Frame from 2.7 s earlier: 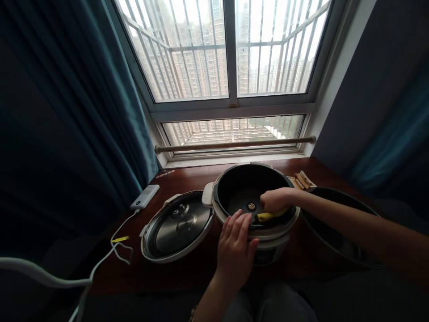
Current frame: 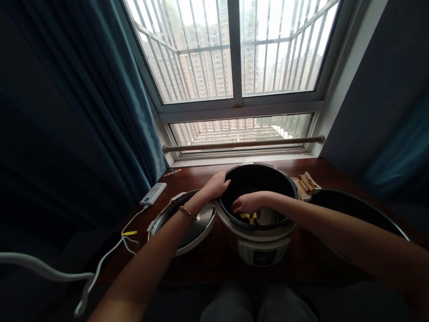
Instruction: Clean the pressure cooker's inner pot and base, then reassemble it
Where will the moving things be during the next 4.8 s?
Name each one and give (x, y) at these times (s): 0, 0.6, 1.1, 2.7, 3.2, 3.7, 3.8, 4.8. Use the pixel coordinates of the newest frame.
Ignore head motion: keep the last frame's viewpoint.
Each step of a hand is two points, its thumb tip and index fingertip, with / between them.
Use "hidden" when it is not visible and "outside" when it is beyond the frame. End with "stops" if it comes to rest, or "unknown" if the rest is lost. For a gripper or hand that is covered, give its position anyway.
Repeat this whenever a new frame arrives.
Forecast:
yellow and black cleaning cloth: (249, 217) (261, 192) (263, 202) (271, 215) (262, 172) (261, 196) (251, 195) (245, 195)
left hand: (231, 180)/(232, 172) (231, 178)/(230, 174) (231, 179)/(231, 174) (232, 178)/(231, 174) (232, 179)/(231, 173) (230, 176)/(227, 165) (233, 177)/(235, 168) (245, 196)/(246, 197)
right hand: (237, 216)/(235, 216) (265, 195)/(260, 192) (259, 195)/(260, 193) (275, 219)/(272, 221) (271, 176)/(268, 180) (274, 199)/(268, 199) (259, 203)/(254, 199) (281, 214)/(273, 208)

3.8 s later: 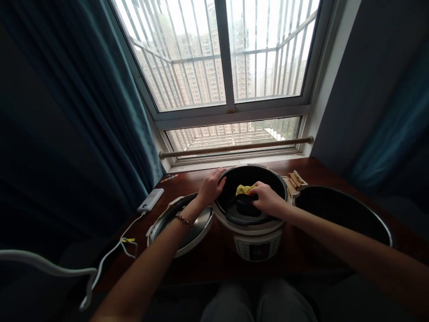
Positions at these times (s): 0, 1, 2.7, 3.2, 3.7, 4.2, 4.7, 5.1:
yellow and black cleaning cloth: (245, 195) (240, 196) hidden (239, 203) (270, 204) (269, 183) (216, 216) (227, 207)
left hand: (227, 179)/(229, 170) (240, 197)/(241, 197) unknown
right hand: (252, 201)/(248, 198) (272, 209)/(264, 205) (271, 209)/(265, 206) (241, 215)/(237, 201) (265, 199)/(266, 197) (273, 191)/(271, 189) (238, 209)/(233, 212) (269, 217)/(259, 211)

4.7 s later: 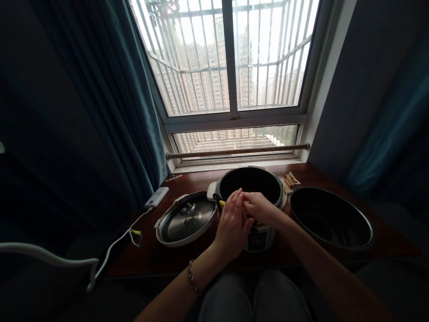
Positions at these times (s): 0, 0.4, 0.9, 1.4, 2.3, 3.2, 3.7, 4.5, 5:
yellow and black cleaning cloth: (221, 203) (229, 199) (243, 171) (232, 176) (232, 238) (291, 245) (285, 222) (293, 232) (293, 232)
inner pot with dark lining: (330, 219) (330, 219) (330, 219) (330, 219) (330, 219) (330, 219) (330, 219) (330, 220) (385, 210)
left hand: (250, 217)/(246, 194) (225, 206)/(232, 200) (241, 172)/(243, 169) (231, 177)/(231, 175) (228, 235)/(220, 218) (297, 288)/(285, 261) (292, 285)/(293, 275) (306, 223)/(301, 206) (320, 214)/(319, 195)
right hand: (239, 199)/(234, 203) (265, 208)/(257, 203) (264, 209)/(258, 205) (263, 210)/(258, 205) (262, 212)/(260, 214) (290, 239)/(293, 228) (285, 235)/(281, 219) (368, 211)/(364, 209) unknown

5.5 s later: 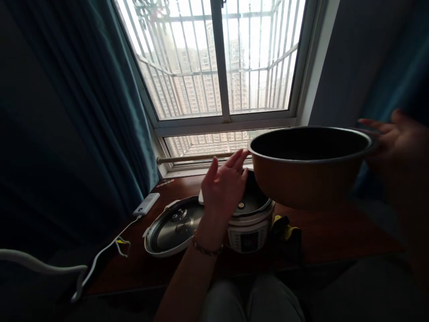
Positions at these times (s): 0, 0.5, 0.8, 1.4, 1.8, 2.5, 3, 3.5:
inner pot with dark lining: (310, 164) (240, 167) (240, 174) (241, 182) (241, 186) (242, 190) stops
left hand: (216, 156)/(243, 149) (172, 165)/(194, 158) (175, 172)/(194, 165) (180, 180)/(198, 174) (185, 186)/(200, 180) (192, 193)/(205, 188) (199, 196)/(206, 192) (205, 198)/(208, 192)
right hand: (395, 114)/(369, 119) (285, 138)/(282, 139) (283, 144)/(280, 144) (282, 154)/(278, 155) (278, 163)/(276, 163) (270, 170)/(270, 170) (271, 173)/(270, 174) (271, 176)/(269, 173)

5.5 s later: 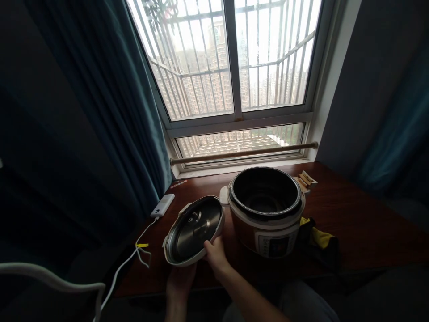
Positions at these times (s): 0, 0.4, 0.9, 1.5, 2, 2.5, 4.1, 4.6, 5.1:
pressure cooker lid: (194, 231) (177, 233) (171, 204) (244, 170) (271, 186) (268, 188) (268, 190) (265, 190) (263, 190)
right hand: (203, 240)/(208, 233) (199, 240)/(203, 234) (211, 219)/(208, 219) (321, 205)/(303, 205) (314, 201)/(314, 182) (311, 197)/(308, 183) (301, 178)/(298, 176) (302, 167)/(299, 171) (303, 169)/(298, 175)

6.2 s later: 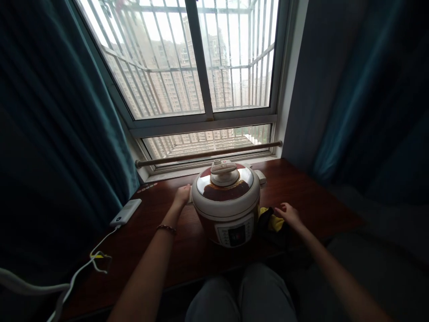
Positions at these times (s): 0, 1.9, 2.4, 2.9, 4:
yellow and black cleaning cloth: (273, 224) (287, 220) (296, 225) (294, 227) (309, 224)
right hand: (276, 207)/(279, 205) (310, 215)/(314, 215) (304, 230)/(302, 223) (287, 236)/(281, 231) (324, 226)/(319, 224)

